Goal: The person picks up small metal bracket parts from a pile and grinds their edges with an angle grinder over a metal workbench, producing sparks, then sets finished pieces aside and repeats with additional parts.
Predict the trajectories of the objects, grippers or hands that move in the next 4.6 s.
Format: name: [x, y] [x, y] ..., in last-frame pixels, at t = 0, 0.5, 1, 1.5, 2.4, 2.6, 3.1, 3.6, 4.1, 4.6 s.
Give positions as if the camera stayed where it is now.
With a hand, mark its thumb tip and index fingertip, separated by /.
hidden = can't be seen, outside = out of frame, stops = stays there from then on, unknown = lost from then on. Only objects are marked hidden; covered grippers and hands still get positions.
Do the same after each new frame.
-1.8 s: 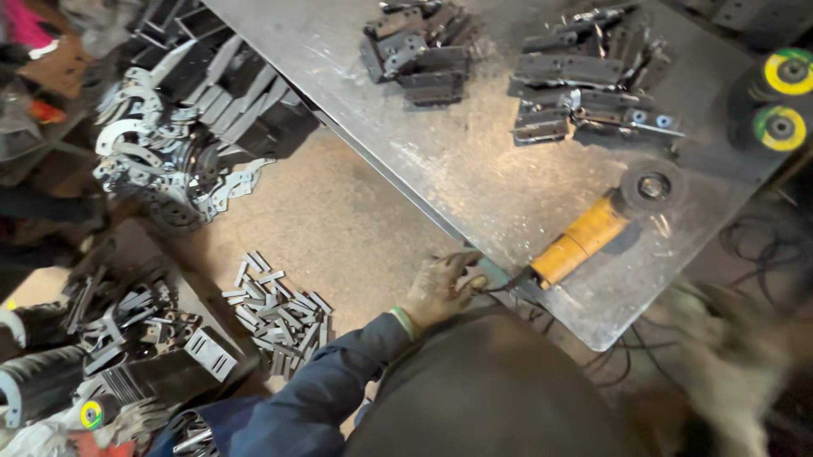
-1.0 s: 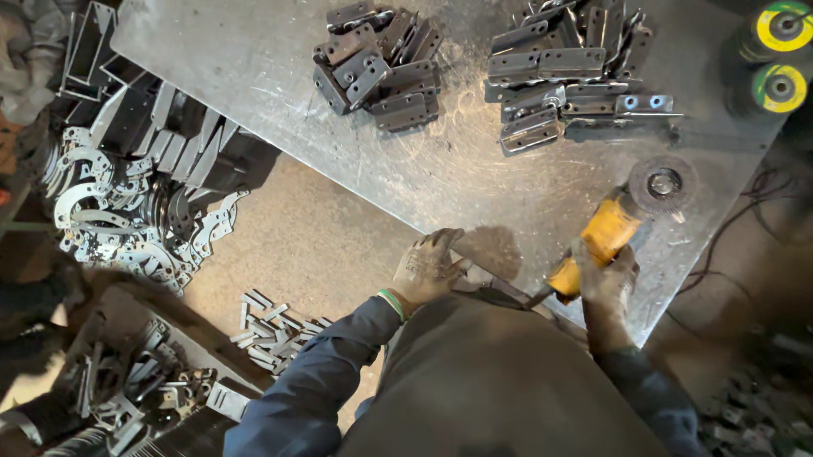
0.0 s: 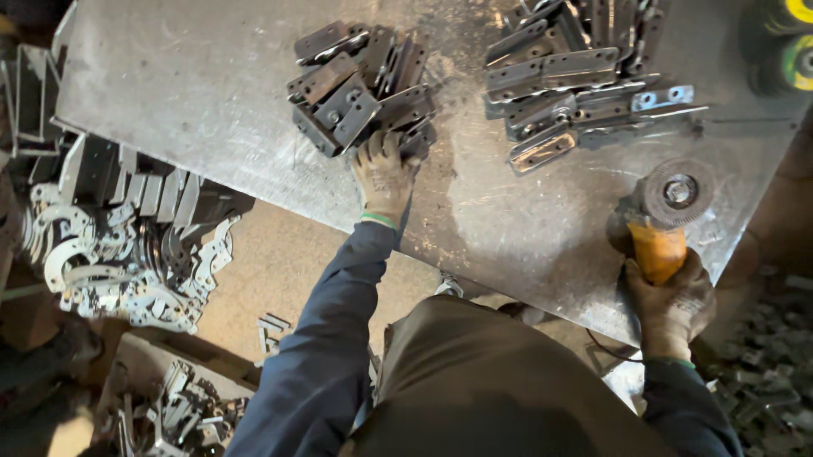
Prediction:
yellow angle grinder: [663, 236] [661, 244] [662, 240] [667, 255] outside outside outside outside outside [773, 391]
dark metal bracket with holes: hidden [368, 146] [518, 250] [533, 258] stops
left hand: [416, 162]/[395, 135] [395, 156]/[391, 147] [509, 252]/[510, 238] [527, 310]/[526, 278] [737, 452]/[736, 379] outside/[739, 414] outside/[795, 436] [676, 402]/[698, 378] [668, 416]/[699, 390] [684, 418]/[698, 367]
right hand: [626, 266]/[684, 260] [626, 262]/[690, 255] [628, 253]/[683, 254] [629, 265]/[668, 254] outside outside outside outside outside [775, 378]/[784, 332]

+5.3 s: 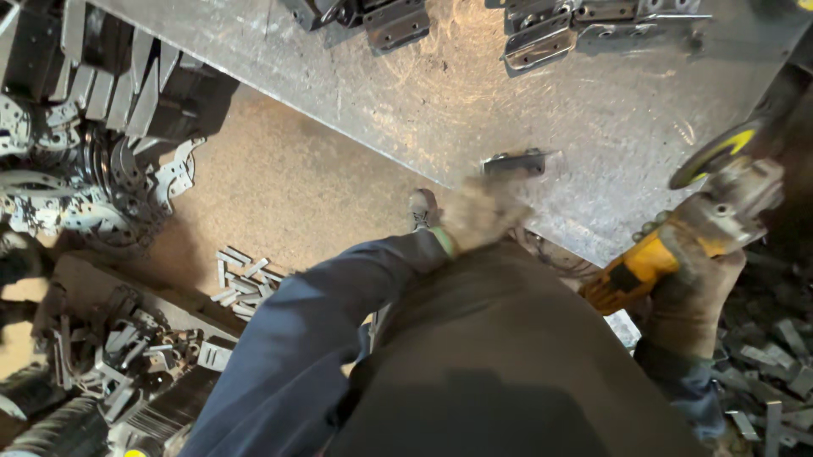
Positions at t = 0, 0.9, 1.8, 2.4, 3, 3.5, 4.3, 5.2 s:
yellow angle grinder: [686, 236] [594, 184] [589, 170] [590, 160] [582, 156] [582, 153] [584, 151] [602, 158]
left hand: [527, 218]/[519, 204] [503, 175]/[515, 154] stops
right hand: [672, 225]/[685, 205] [564, 202]/[608, 174] [560, 193]/[611, 157] [557, 182]/[602, 143] [554, 179]/[596, 141] [556, 175]/[601, 138] [555, 174]/[599, 136] [569, 175]/[616, 143]

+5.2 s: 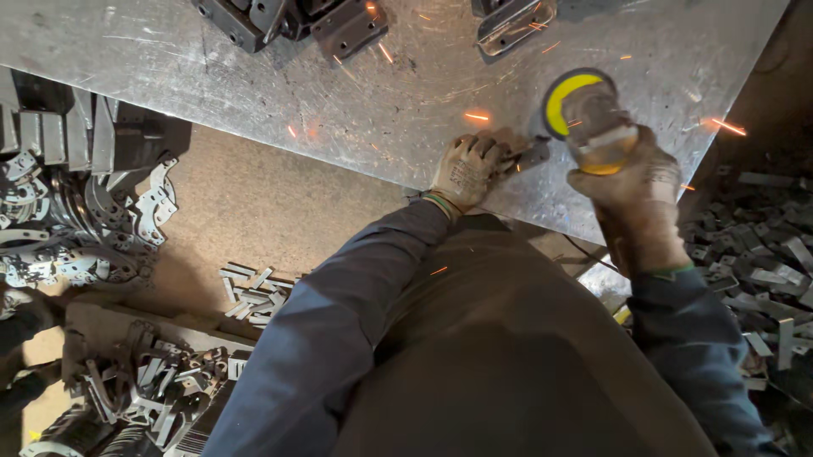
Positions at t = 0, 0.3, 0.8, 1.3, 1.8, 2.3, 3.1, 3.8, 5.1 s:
yellow angle grinder: [602, 147] [642, 184] [643, 209] [633, 218] [607, 223] [554, 205] [568, 193] [549, 191] [581, 180]
dark metal bracket with holes: [522, 156] [514, 159] [512, 147] [488, 130] [509, 137] [506, 137] [505, 138] [496, 141] [499, 145]
left hand: [498, 174]/[500, 149] [501, 152]/[490, 132] [485, 167]/[491, 146] [493, 156]/[473, 115] [480, 153]/[484, 127] stops
right hand: [568, 172]/[616, 127] [606, 205]/[636, 167] [607, 226]/[642, 188] [597, 234]/[626, 201] [575, 246]/[609, 209] [535, 235]/[568, 185] [541, 224]/[587, 176] [529, 222]/[567, 174] [554, 209]/[590, 168]

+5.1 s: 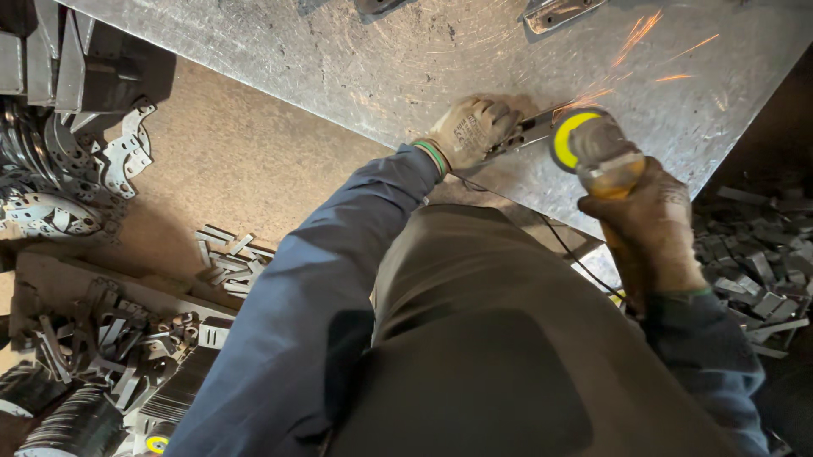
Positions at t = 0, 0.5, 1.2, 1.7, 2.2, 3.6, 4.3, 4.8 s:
yellow angle grinder: [610, 175] [579, 182] [623, 175] [610, 182] [608, 178] [633, 166] [615, 181] [641, 216]
left hand: [503, 140]/[517, 114] [506, 139]/[512, 118] [510, 137]/[517, 124] [512, 140]/[518, 119] [516, 145]/[523, 121] [508, 146]/[523, 121] [506, 147]/[519, 120] [517, 182]/[531, 122]
right hand: [579, 202]/[618, 165] [559, 217]/[596, 174] [590, 205]/[632, 169] [587, 213]/[610, 176] [585, 211]/[610, 175] [603, 198]/[620, 161] [593, 210]/[619, 177] [612, 239]/[641, 210]

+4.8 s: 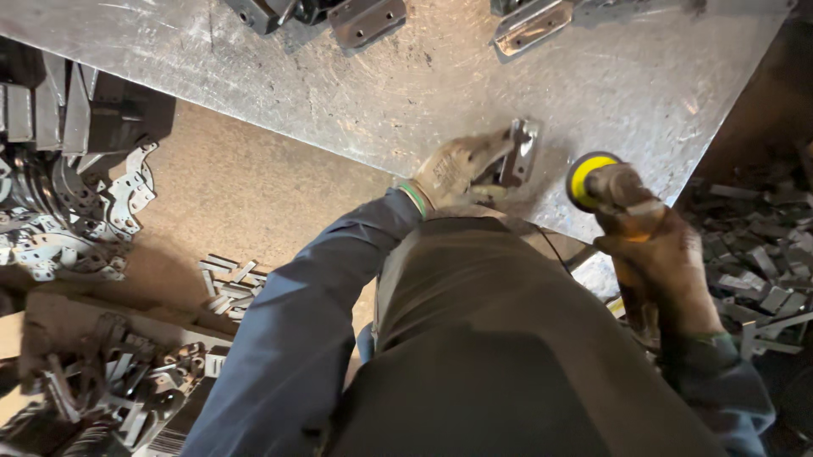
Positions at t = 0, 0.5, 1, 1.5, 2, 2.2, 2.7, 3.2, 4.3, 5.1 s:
yellow angle grinder: [625, 218] [622, 205] [580, 159] [571, 153] [573, 171] [575, 185] [583, 204] [586, 197] [580, 175] [582, 175]
dark metal bracket with holes: [518, 152] [531, 149] [539, 152] [541, 155] [542, 153] [544, 153] stops
left hand: [502, 194]/[510, 136] [518, 198]/[503, 116] [530, 196]/[509, 114] [531, 194]/[514, 113] [530, 193]/[513, 116] stops
right hand: [599, 243]/[625, 213] [592, 230]/[629, 192] [564, 189]/[606, 150] [560, 180]/[598, 146] [562, 203]/[594, 160] [563, 217]/[596, 172] [571, 239]/[605, 196] [570, 229]/[609, 189] [570, 205]/[606, 168] [569, 209]/[608, 170]

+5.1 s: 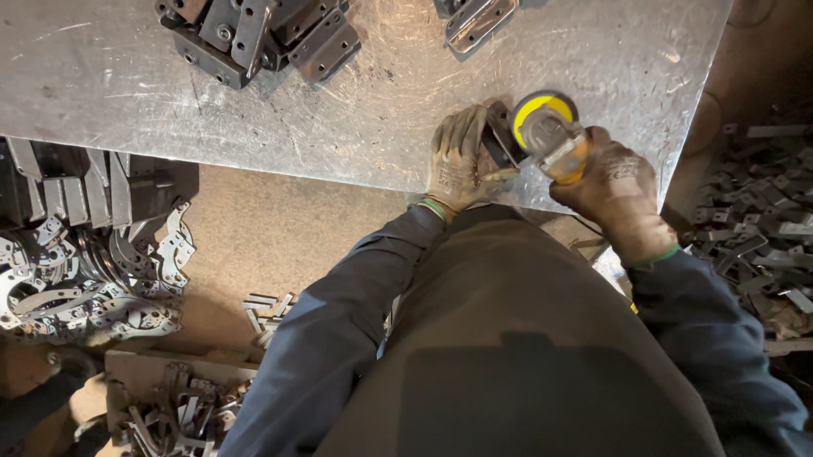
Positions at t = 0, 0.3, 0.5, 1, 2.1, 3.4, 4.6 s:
yellow angle grinder: [561, 151] [583, 141] [587, 151] [607, 188] [717, 129] [790, 213] [599, 185]
dark metal bracket with holes: [502, 136] [506, 132] [503, 130] [498, 126] [558, 152] [550, 164] [552, 140]
left hand: [511, 175]/[479, 109] [505, 169]/[477, 108] [509, 169]/[476, 110] [513, 167]/[480, 108] [666, 239]/[672, 195] [497, 122]/[499, 111] [513, 136]/[499, 122]
right hand: [555, 188]/[588, 140] [564, 177]/[604, 128] [562, 185]/[603, 139] [583, 221]/[616, 188] [706, 172]/[759, 114] [768, 218]/[798, 178] [581, 222]/[618, 171]

